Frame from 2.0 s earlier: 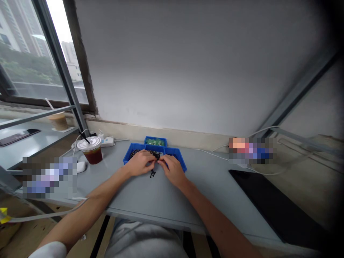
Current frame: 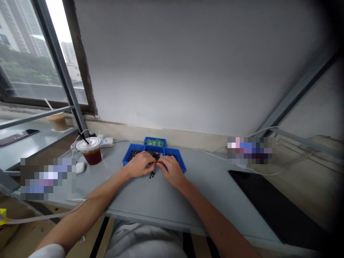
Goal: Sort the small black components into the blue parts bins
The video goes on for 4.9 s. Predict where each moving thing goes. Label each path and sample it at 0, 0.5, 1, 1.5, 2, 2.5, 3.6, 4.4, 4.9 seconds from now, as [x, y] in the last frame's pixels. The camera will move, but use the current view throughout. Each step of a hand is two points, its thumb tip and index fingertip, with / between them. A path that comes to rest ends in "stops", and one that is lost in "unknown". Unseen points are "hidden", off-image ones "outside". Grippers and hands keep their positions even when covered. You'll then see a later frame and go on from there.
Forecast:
small black component: [156, 162] [156, 161] [156, 162] [157, 161] [177, 149] hidden hidden hidden hidden
small black component: [150, 175] [150, 175] [150, 175] [150, 175] [150, 175] [151, 175] [160, 160] stops
left hand: [155, 164]/[154, 167] [155, 164]/[154, 167] [156, 165]/[155, 167] [156, 164]/[157, 164] [156, 166]/[156, 165] [152, 181]/[154, 175] [160, 165]/[159, 165] [159, 164]/[158, 165] [157, 164]/[156, 164]
right hand: [157, 163]/[157, 164] [157, 163]/[156, 163] [157, 162]/[156, 166] [159, 162]/[157, 162] [177, 150]/[176, 150] [172, 154]/[171, 151] [161, 162]/[158, 160] [159, 164]/[158, 167] [158, 163]/[157, 164]

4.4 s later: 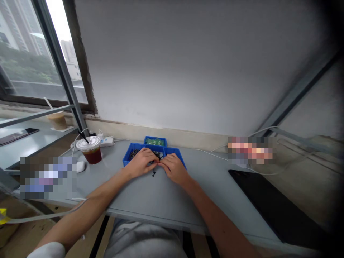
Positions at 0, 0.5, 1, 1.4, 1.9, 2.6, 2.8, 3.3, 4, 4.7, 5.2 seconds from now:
right hand: [159, 163]/[159, 167] [159, 163]/[157, 163] [161, 161]/[160, 162] [164, 160]/[162, 161] [162, 160]/[161, 161] [161, 161]/[160, 161] stops

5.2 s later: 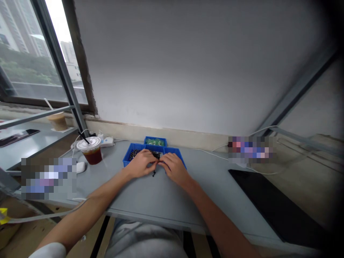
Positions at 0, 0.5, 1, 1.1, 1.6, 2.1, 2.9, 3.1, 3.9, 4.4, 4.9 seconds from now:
small black component: [154, 171] [154, 171] [154, 171] [154, 171] [154, 171] [153, 170] [159, 160] stops
left hand: [157, 163]/[157, 166] [157, 164]/[157, 167] [158, 163]/[158, 165] [158, 162]/[159, 164] [152, 168]/[157, 169] [152, 169]/[152, 172] [159, 163]/[159, 163] stops
right hand: [159, 162]/[159, 164] [159, 163]/[158, 163] [160, 161]/[160, 164] [163, 159]/[161, 161] [173, 152]/[172, 152] [169, 156]/[167, 155] [159, 163]/[159, 165] [160, 162]/[160, 163] stops

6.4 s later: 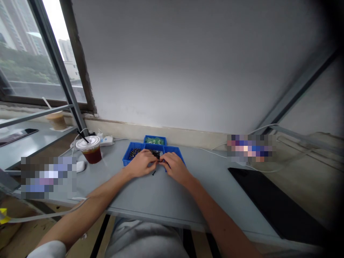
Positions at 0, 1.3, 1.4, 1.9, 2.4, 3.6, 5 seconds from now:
small black component: [159, 161] [158, 161] [158, 161] [158, 161] [180, 146] hidden hidden
small black component: [154, 173] [154, 173] [154, 173] [154, 173] [154, 173] hidden [159, 158]
left hand: [157, 163]/[156, 166] [157, 163]/[156, 166] [157, 163]/[156, 166] [158, 164]/[157, 167] [157, 167]/[156, 166] [153, 169]/[160, 169] [157, 160]/[159, 160]
right hand: [160, 162]/[159, 163] [158, 163]/[160, 164] [158, 164]/[159, 162] [159, 162]/[160, 166] [179, 147]/[178, 147] [168, 153]/[166, 152] [160, 159]/[159, 160]

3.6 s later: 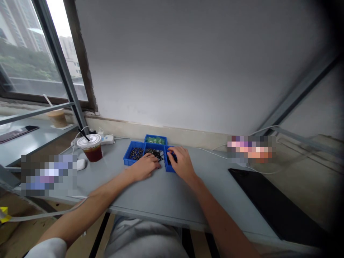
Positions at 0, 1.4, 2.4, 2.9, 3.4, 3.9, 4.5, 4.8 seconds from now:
left hand: [154, 168]/[160, 169] [158, 159]/[160, 160] [158, 160]/[160, 161] [158, 160]/[159, 162] stops
right hand: [169, 152]/[167, 152] [161, 159]/[160, 159] [164, 158]/[161, 160] [163, 159]/[162, 161] stops

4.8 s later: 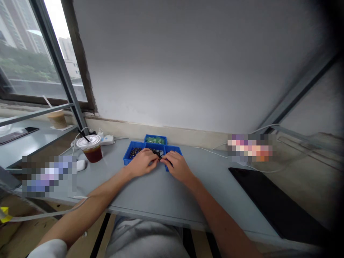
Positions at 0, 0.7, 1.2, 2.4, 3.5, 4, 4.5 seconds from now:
small black component: [160, 158] [160, 158] [160, 158] [160, 158] [160, 159] [160, 159] [178, 146]
left hand: [158, 161]/[158, 164] [158, 161]/[158, 164] [158, 161]/[157, 165] [158, 162]/[157, 165] [159, 162]/[158, 165] [159, 163]/[157, 166] [142, 147]/[143, 148]
right hand: [161, 160]/[162, 163] [161, 159]/[161, 161] [161, 160]/[161, 162] [161, 160]/[160, 162] [161, 161]/[160, 162] [160, 161]/[160, 163] [179, 147]/[176, 148]

